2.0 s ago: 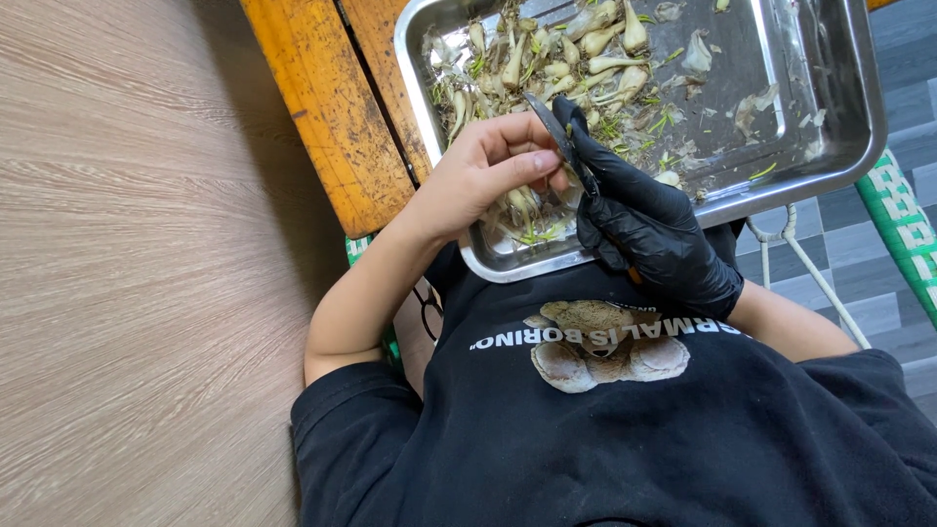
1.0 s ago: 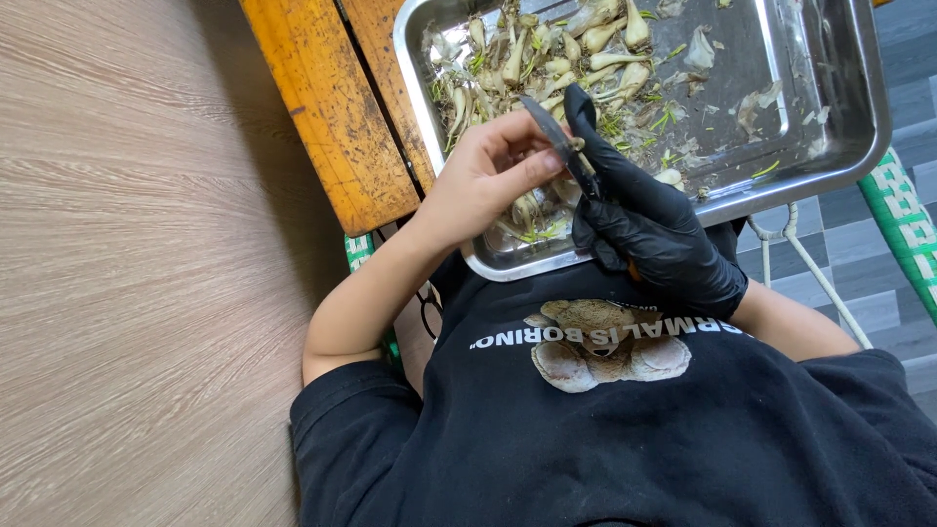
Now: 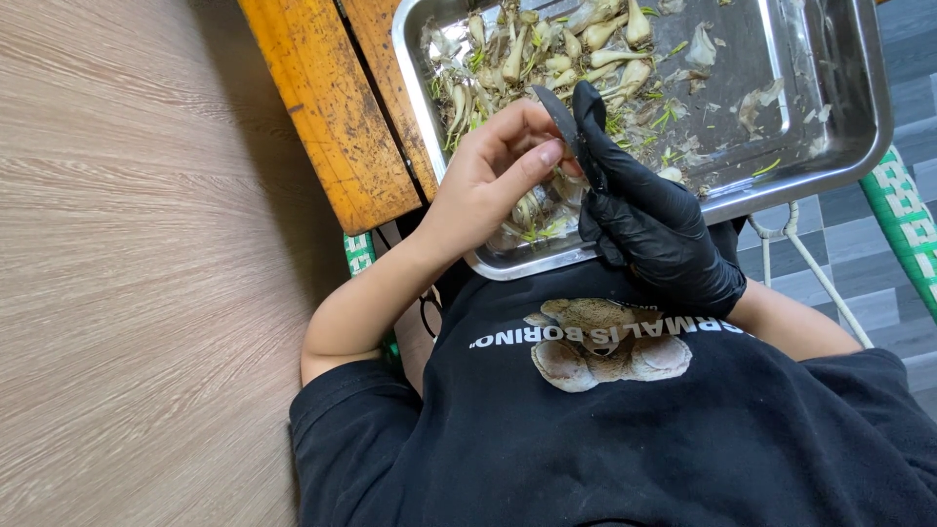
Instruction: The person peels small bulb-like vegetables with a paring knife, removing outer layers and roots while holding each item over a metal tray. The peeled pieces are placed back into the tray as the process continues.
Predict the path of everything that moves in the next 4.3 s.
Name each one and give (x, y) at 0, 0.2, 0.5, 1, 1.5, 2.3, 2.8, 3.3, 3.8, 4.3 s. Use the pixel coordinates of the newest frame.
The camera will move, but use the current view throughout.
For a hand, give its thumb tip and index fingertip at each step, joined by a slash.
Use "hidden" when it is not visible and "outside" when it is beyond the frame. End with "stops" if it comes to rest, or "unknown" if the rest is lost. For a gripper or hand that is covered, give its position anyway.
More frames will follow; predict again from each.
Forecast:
paring knife with yellow handle: (590, 171) (589, 173) (588, 177) (589, 176) (591, 160) (586, 183) (577, 192) (574, 196) (585, 190) (599, 180)
left hand: (563, 152)/(581, 133) (563, 154)/(567, 148) (558, 155)/(572, 143) (554, 149)/(571, 138) (557, 145)/(556, 130) (553, 155)/(567, 129) (555, 157)/(564, 139) (560, 146)/(554, 141) (553, 160)/(573, 132) (564, 169)/(577, 130)
right hand: (588, 203)/(580, 120) (589, 201)/(580, 120) (588, 207)/(575, 129) (586, 206)/(581, 124) (593, 190)/(579, 113) (580, 210)/(582, 111) (572, 213)/(580, 108) (574, 219)/(570, 123) (578, 211)/(586, 103) (591, 208)/(587, 117)

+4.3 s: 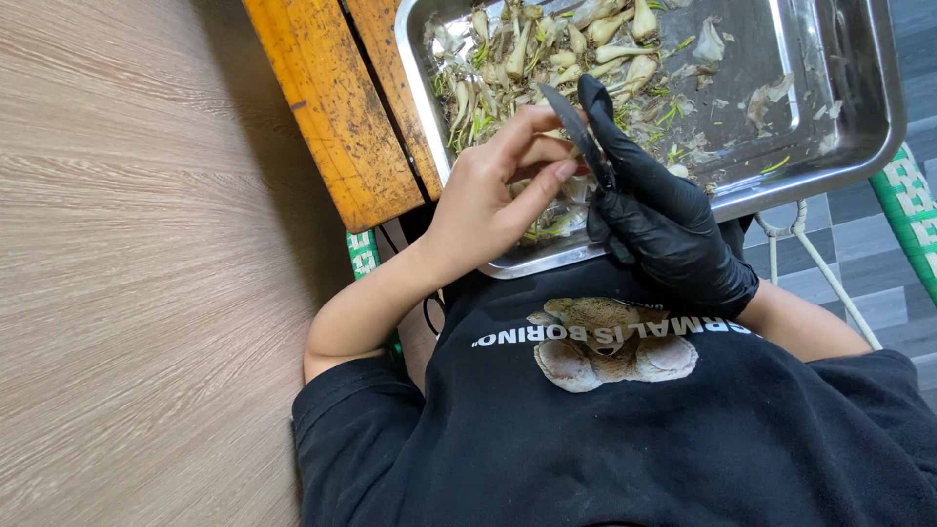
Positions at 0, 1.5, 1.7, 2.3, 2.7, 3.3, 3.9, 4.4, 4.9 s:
paring knife with yellow handle: (603, 174) (581, 195) (578, 198) (587, 187) (600, 179) (601, 178) (613, 168) (593, 187) (610, 182)
small pale bulb: (575, 155) (566, 143) (558, 138) (577, 135) (586, 142) (579, 153) stops
left hand: (569, 163)/(581, 123) (568, 149)/(569, 147) (558, 139)/(553, 162) (554, 158)/(584, 117) (569, 175)/(586, 126) (568, 166)/(584, 134) (570, 154)/(581, 142) (561, 162)/(575, 137) (580, 174)/(576, 137)
right hand: (595, 202)/(592, 110) (586, 218)/(578, 133) (586, 221)/(572, 139) (592, 206)/(597, 105) (608, 204)/(604, 125) (607, 204)/(590, 131) (607, 193)/(594, 112) (590, 210)/(586, 115) (618, 212)/(589, 123)

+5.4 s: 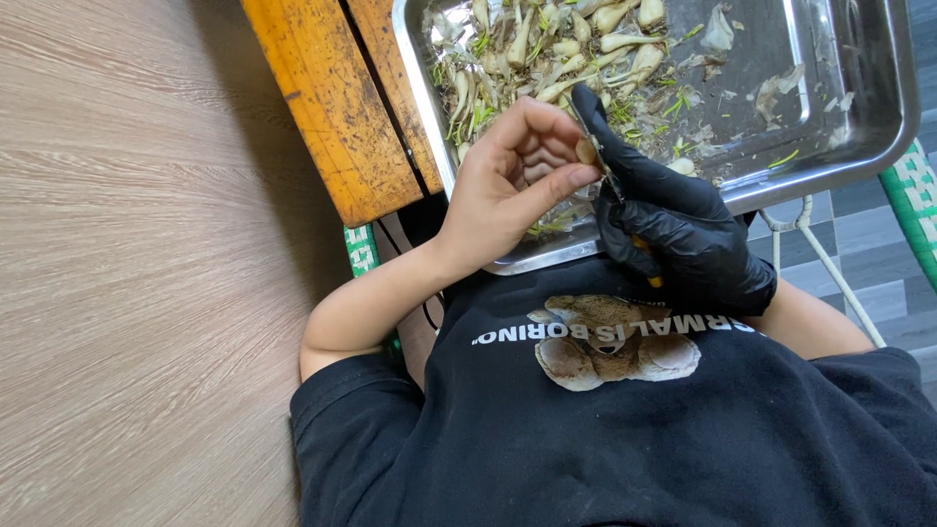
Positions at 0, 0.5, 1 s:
paring knife with yellow handle: (612, 183) (614, 179) (622, 167)
small pale bulb: (586, 151) (586, 146) (575, 126)
left hand: (590, 175)/(580, 145) (589, 168)/(581, 145) (568, 143)/(581, 129)
right hand: (618, 214)/(583, 122) (618, 205)/(592, 118) (615, 192)/(611, 87)

